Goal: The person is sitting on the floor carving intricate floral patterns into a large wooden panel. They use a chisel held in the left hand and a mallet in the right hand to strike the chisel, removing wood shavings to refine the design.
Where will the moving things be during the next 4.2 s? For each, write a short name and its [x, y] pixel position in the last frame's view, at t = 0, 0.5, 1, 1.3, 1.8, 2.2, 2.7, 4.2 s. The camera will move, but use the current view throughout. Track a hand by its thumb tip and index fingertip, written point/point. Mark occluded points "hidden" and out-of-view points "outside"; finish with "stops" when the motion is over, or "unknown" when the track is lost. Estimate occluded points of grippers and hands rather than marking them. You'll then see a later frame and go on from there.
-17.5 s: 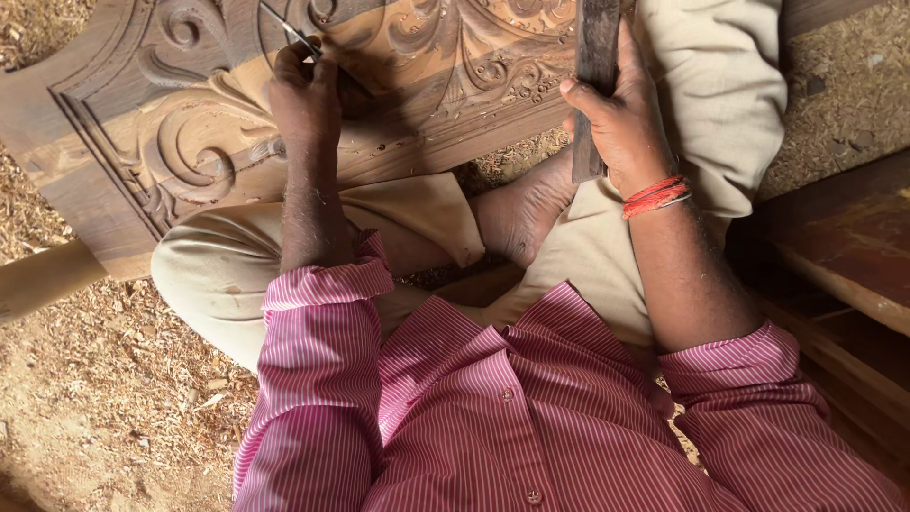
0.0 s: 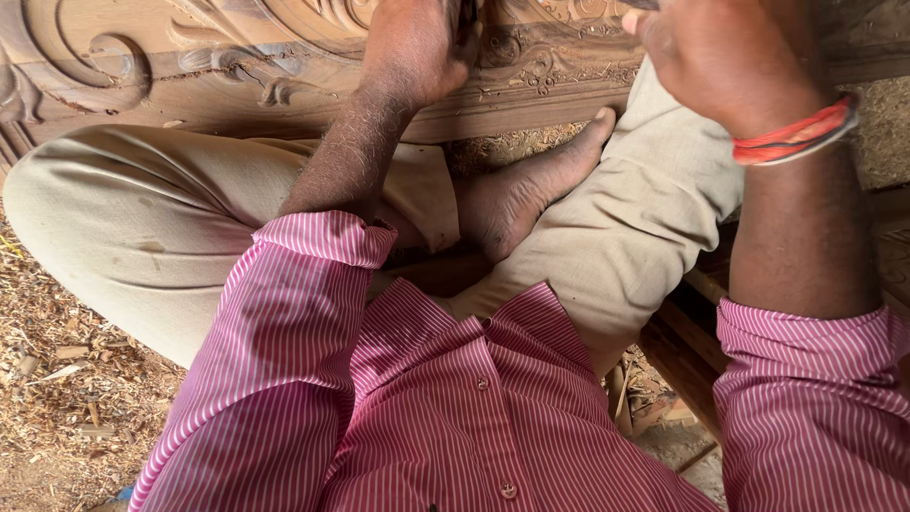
thin metal chisel: hidden outside outside outside outside outside [376, 14] outside
dark wooden stick mallet: [643, 4] outside [638, 26] [620, 48] [633, 44] [633, 44] [633, 44] outside
left hand: [473, 30]/[455, 13] [462, 32]/[447, 9] outside outside outside outside [372, 19]/outside outside
right hand: [640, 21]/[665, 23] [658, 22]/outside [600, 53]/[654, 8] [561, 112]/[626, 47] [277, 437]/[264, 391] outside [559, 245]/[552, 199] outside

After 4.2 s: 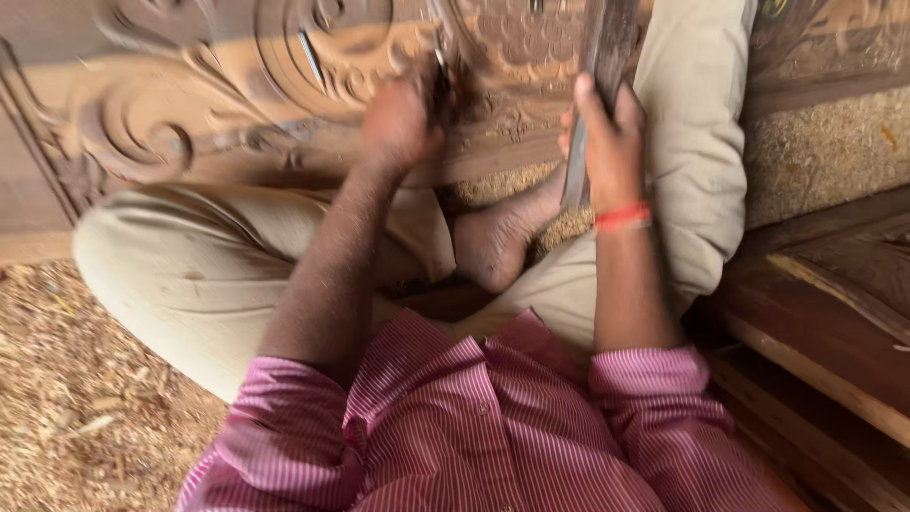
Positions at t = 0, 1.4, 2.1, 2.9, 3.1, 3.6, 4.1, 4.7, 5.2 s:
thin metal chisel: [441, 68] [433, 132] [402, 107] [431, 125] [435, 134] [438, 163] [442, 218] stops
dark wooden stick mallet: [600, 82] [479, 119] [535, 119] [549, 139] [538, 140] [543, 155] stops
left hand: [445, 114]/[431, 76] [442, 140]/[427, 130] [427, 117]/[417, 117] [437, 147]/[425, 129] [434, 158]/[415, 150] [447, 126]/[436, 117] outside/[596, 488] [509, 403]/[537, 384] outside
right hand: [578, 89]/[578, 92] [500, 152]/[493, 86] [521, 150]/[533, 110] [528, 181]/[562, 127] [517, 182]/[553, 128] [823, 233]/[848, 204] [812, 377]/[832, 353] [715, 410]/[738, 386] outside

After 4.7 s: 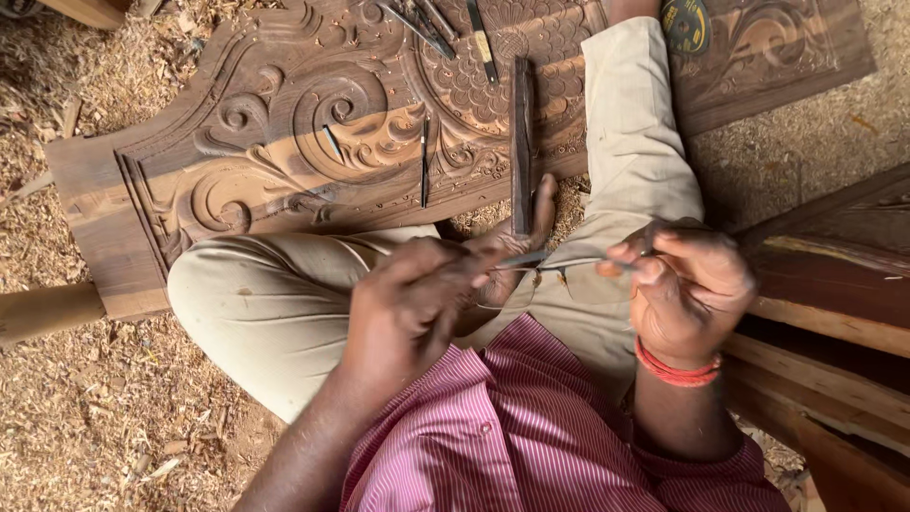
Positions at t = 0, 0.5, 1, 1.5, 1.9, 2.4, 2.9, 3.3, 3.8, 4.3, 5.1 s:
thin metal chisel: [424, 161] [424, 161] [424, 161] [424, 161] [424, 161] [424, 161] [425, 140] [421, 114] [417, 119] [416, 138] [412, 139]
dark wooden stick mallet: [522, 145] [522, 145] [522, 145] [522, 145] [522, 145] [522, 145] [524, 132] [555, 123] [553, 132] [530, 123] [470, 103]
left hand: [473, 283]/[491, 258] [506, 498]/[532, 474] [505, 443]/[519, 433] [499, 414]/[521, 409] [469, 494]/[513, 475] [407, 207]/[407, 203] [429, 165]/[412, 166] [435, 134]/[434, 119] [424, 134]/[420, 125] [429, 147]/[420, 141] [427, 145]/[412, 145]
right hand: [648, 261]/[660, 233] [782, 381]/[763, 365] [680, 433]/[685, 413] [533, 472]/[527, 459] [570, 437]/[546, 408] [554, 191]/[554, 164] [499, 173]/[536, 115] [541, 140]/[538, 144] [532, 141]/[536, 140] [493, 143]/[501, 100] [442, 116]/[435, 92]

